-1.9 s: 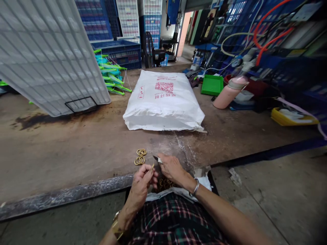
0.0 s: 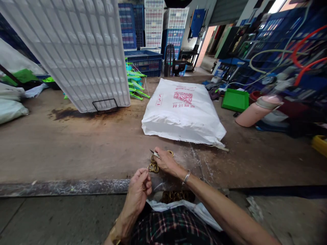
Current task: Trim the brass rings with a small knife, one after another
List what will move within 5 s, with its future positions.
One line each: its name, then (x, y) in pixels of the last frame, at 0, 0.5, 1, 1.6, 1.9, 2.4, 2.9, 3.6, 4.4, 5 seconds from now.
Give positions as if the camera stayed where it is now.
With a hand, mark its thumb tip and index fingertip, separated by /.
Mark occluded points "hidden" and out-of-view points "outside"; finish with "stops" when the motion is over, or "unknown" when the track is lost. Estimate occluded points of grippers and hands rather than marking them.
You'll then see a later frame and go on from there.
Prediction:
small knife: (155, 153) (162, 162) (164, 163) (161, 173) (160, 174) (156, 162) (165, 161) (166, 165) (160, 175) (159, 176)
brass ring: (153, 159) (153, 166) (157, 171) (157, 173) (157, 176) (145, 180) hidden hidden hidden hidden
brass ring: (155, 169) (155, 169) (155, 169) (155, 169) (155, 169) (155, 168) (159, 170) (160, 175) (157, 177) (156, 178)
left hand: (149, 170)/(147, 172) (156, 170)/(156, 170) (158, 171)/(158, 177) (157, 171)/(157, 177) (158, 174)/(157, 182) (145, 174)/(145, 177) (156, 175)/(155, 175) (160, 175)/(159, 181) (156, 174)/(154, 180) (155, 174)/(154, 181)
right hand: (154, 157)/(154, 156) (155, 164)/(157, 168) (158, 165)/(161, 172) (164, 177)/(159, 177) (165, 174)/(160, 171) (157, 167)/(156, 164) (160, 167)/(159, 165) (160, 171)/(160, 174) (164, 179)/(157, 176) (164, 178)/(157, 177)

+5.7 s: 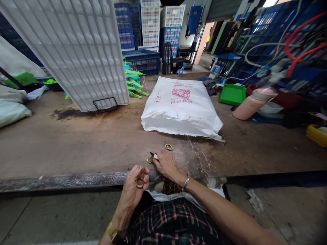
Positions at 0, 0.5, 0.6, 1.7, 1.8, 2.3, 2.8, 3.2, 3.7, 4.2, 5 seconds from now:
small knife: (155, 156) (159, 154) (160, 158) (163, 158) (163, 158) (158, 168) (154, 155) (152, 155) (165, 156) (167, 152) (162, 163)
brass ring: (142, 176) hidden hidden hidden hidden hidden (145, 181) (143, 176) hidden hidden hidden
brass ring: (143, 171) hidden hidden hidden hidden hidden (146, 179) (145, 174) hidden hidden hidden
brass ring: (151, 159) (147, 162) (151, 161) (157, 166) (157, 166) (155, 167) (146, 177) (145, 171) hidden hidden hidden
brass ring: (149, 161) (149, 161) (149, 161) (149, 161) (149, 161) (149, 161) (152, 158) (155, 158) (162, 156) (164, 156) (164, 156)
left hand: (142, 165)/(142, 170) (148, 162)/(147, 165) (152, 160)/(151, 163) (156, 165)/(156, 171) (156, 166)/(155, 171) (155, 165)/(154, 170) (147, 166)/(147, 171) (146, 165)/(144, 168) (157, 157)/(156, 162) stops
right hand: (154, 158)/(155, 156) (157, 156)/(156, 156) (157, 158)/(155, 160) (156, 161)/(155, 166) (158, 161)/(156, 165) (162, 170)/(157, 171) (154, 157)/(156, 155) (155, 158)/(154, 155) (160, 156)/(160, 159) (161, 156)/(163, 160) (166, 167)/(161, 167)

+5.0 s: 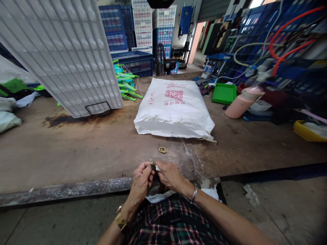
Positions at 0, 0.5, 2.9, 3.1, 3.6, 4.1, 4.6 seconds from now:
small knife: (156, 167) (156, 167) (163, 147) (170, 145) (172, 145) (171, 151) (164, 158)
pair of brass rings: (162, 150) (162, 150) (164, 144) (165, 146) (165, 150) (162, 159) (160, 164)
left hand: (152, 164)/(152, 167) (152, 165)/(151, 169) (155, 166)/(152, 165) (156, 164)/(153, 166) (157, 160)/(153, 165) (160, 157)/(159, 160) (161, 164)/(160, 169)
right hand: (160, 171)/(156, 171) (162, 170)/(156, 168) (169, 150)/(163, 147) (169, 146)/(166, 147) (167, 148)/(165, 151) (164, 156)/(163, 160) (160, 161)/(162, 165)

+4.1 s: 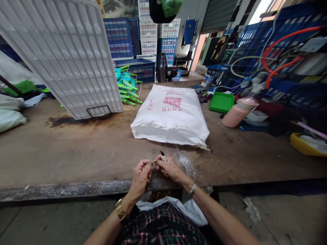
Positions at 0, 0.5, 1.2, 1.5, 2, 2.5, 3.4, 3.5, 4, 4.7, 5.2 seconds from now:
small knife: (163, 157) (157, 163) (155, 172) (155, 168) (154, 173) (160, 162) (157, 169) (157, 168) (156, 164) (153, 173) (152, 174)
pair of brass rings: (154, 164) (151, 170) (152, 172) (153, 172) (150, 174) (153, 176) (149, 172) stops
left hand: (151, 162)/(151, 164) (153, 168)/(152, 174) (152, 169)/(152, 173) (154, 171)/(153, 177) (153, 170)/(152, 176) (154, 173)/(153, 180) (148, 170)/(147, 173) (148, 170)/(147, 174) (149, 170)/(149, 174) (148, 170)/(146, 174) (147, 171)/(146, 176)
right hand: (156, 161)/(156, 165) (152, 166)/(154, 170) (159, 174)/(156, 175) (160, 172)/(157, 172) (158, 175)/(155, 175) (163, 167)/(161, 166) (152, 169)/(151, 171) (151, 167)/(151, 171) (150, 168)/(152, 173) (154, 176)/(150, 177) (155, 177)/(150, 176)

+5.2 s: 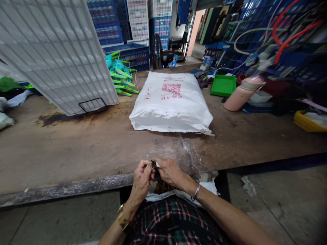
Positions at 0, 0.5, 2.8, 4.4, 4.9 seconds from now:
small knife: (156, 165) (165, 156) (153, 153) (207, 107) (212, 82)
white woven sack with red print: (171, 101) (171, 101) (153, 124) (138, 117) (132, 125)
pair of brass rings: (153, 165) (160, 177) hidden hidden hidden
left hand: (152, 163)/(151, 167) (160, 176)/(157, 182) unknown
right hand: (160, 168)/(155, 167) (168, 161)/(165, 160) (160, 158)/(158, 155) (202, 111)/(207, 110) (211, 83)/(211, 86)

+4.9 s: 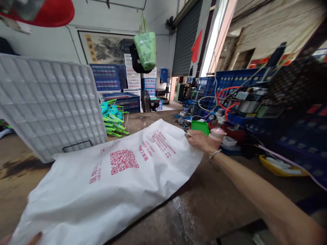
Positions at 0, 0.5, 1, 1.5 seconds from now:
small knife: (188, 134) (171, 73) outside outside
white woven sack with red print: (117, 178) (150, 171) (157, 123) (135, 113)
right hand: (187, 135)/(188, 137) (173, 69)/(189, 76) outside outside

